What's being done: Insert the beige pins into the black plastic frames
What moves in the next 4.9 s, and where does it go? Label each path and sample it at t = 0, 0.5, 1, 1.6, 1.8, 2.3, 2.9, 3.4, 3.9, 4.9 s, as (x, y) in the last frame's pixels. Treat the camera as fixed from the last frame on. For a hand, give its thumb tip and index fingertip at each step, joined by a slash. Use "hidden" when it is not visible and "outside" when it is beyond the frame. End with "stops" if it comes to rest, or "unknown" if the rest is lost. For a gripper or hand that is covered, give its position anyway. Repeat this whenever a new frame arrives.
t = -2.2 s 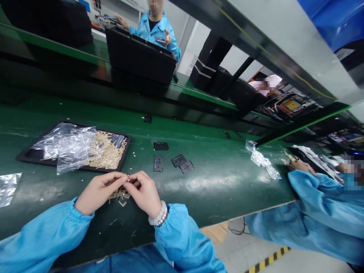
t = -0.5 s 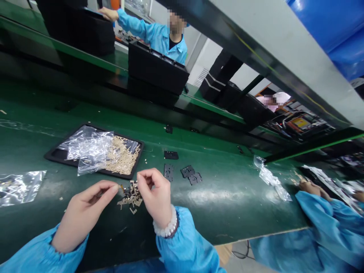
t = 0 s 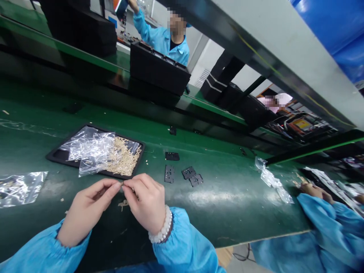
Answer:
black plastic frame: (169, 174) (169, 174) (169, 174) (169, 174) (169, 174) (172, 210) (121, 216) (122, 215) (122, 213) (129, 213)
small beige and gold pin: (122, 184) (126, 191) (124, 180) (159, 198) (185, 206) (199, 224) (129, 240) (129, 242) (129, 239) (134, 234)
left hand: (122, 185)/(119, 189) (116, 199)/(128, 197) (122, 183)/(120, 184) (158, 194)/(155, 196) (172, 187)/(170, 177) (157, 208)/(172, 215) (138, 207)/(124, 201) (140, 206)/(124, 202) (136, 203)/(125, 199) (140, 202)/(128, 205)
right hand: (123, 186)/(120, 188) (129, 190)/(122, 195) (135, 169)/(132, 171) (163, 195)/(160, 199) (188, 204)/(181, 209) (203, 226)/(196, 226) (128, 241)/(134, 245) (128, 241)/(133, 247) (126, 237)/(133, 242) (135, 233)/(135, 244)

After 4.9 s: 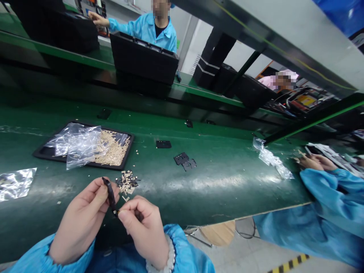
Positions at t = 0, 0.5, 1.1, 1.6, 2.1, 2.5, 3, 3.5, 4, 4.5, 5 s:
black plastic frame: (110, 195) (108, 198) (106, 200) (119, 199) (126, 204) (124, 208) (122, 212) (122, 195) (179, 118) stops
left hand: (116, 182)/(110, 189) (107, 187)/(99, 191) (105, 193)/(92, 196) (118, 182)/(122, 184) (129, 196)/(125, 201) (126, 201)/(126, 212) (120, 209)/(122, 217) (110, 207)/(128, 205) (117, 187)/(126, 176) (128, 176)/(132, 176) (132, 174)/(132, 174)
right hand: (117, 212)/(119, 222) (125, 212)/(119, 218) (124, 215)/(117, 218) (128, 203)/(121, 204) (125, 204)/(132, 201) (124, 216)/(136, 211) (124, 224)/(136, 217) (122, 213)/(128, 205) (156, 140)/(156, 140) (146, 189)/(140, 189) (135, 182)/(134, 176)

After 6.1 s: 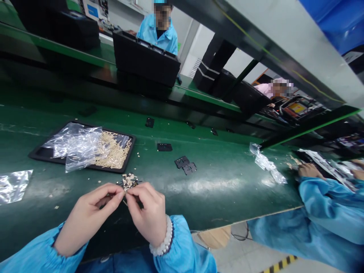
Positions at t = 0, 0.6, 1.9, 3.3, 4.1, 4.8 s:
black plastic frame: (164, 147) (164, 147) (164, 147) (164, 147) (157, 164) (111, 234)
small beige and gold pin: (125, 191) (113, 194) (111, 178) (159, 179) (173, 175) (133, 210)
left hand: (128, 193)/(124, 197) (108, 194)/(109, 196) (102, 186)/(113, 184) (169, 133)/(167, 129) (153, 167)/(157, 160) (117, 203)/(116, 190)
right hand: (129, 193)/(123, 196) (123, 185)/(114, 190) (115, 179)/(108, 184) (162, 185)/(160, 186) (173, 175)/(173, 181) (133, 209)/(135, 210)

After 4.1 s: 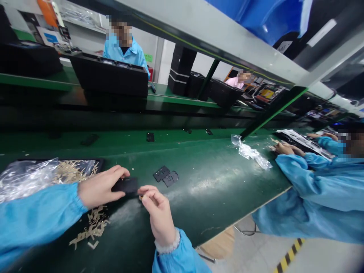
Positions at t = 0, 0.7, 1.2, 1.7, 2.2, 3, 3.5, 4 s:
black plastic frame: (126, 187) outside (46, 245) (51, 246) (59, 243) (66, 243) hidden hidden
small beige and gold pin: (140, 197) (64, 272) outside outside outside outside outside hidden
left hand: (123, 190)/(129, 180) (48, 264)/(56, 242) (56, 235)/(59, 233) (57, 242)/(59, 241) (66, 245)/(64, 243) (42, 255)/(55, 239) unknown
right hand: (140, 197)/(142, 204) outside/(73, 268) outside outside outside outside outside outside

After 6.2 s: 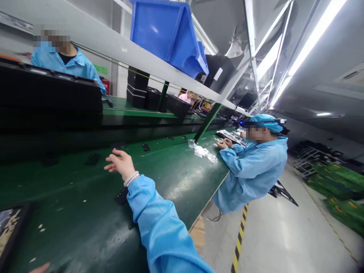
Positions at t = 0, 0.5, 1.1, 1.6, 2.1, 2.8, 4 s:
right hand: (107, 160)/(102, 161) (86, 265)/(83, 268) outside outside outside outside outside

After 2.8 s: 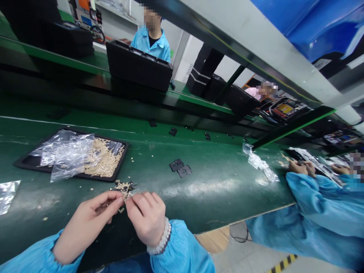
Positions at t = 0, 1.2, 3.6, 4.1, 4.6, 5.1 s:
black plastic frame: (152, 123) (152, 123) (152, 123) (163, 123) (171, 123) (128, 191)
small beige and gold pin: (125, 196) (116, 200) hidden hidden (119, 183) (123, 204)
left hand: (129, 199)/(124, 201) (115, 202)/(115, 203) unknown
right hand: (127, 201)/(125, 202) (130, 196)/(125, 200) (131, 185)/(133, 183) (170, 132)/(171, 131) (166, 125)/(169, 125) (131, 193)/(135, 193)

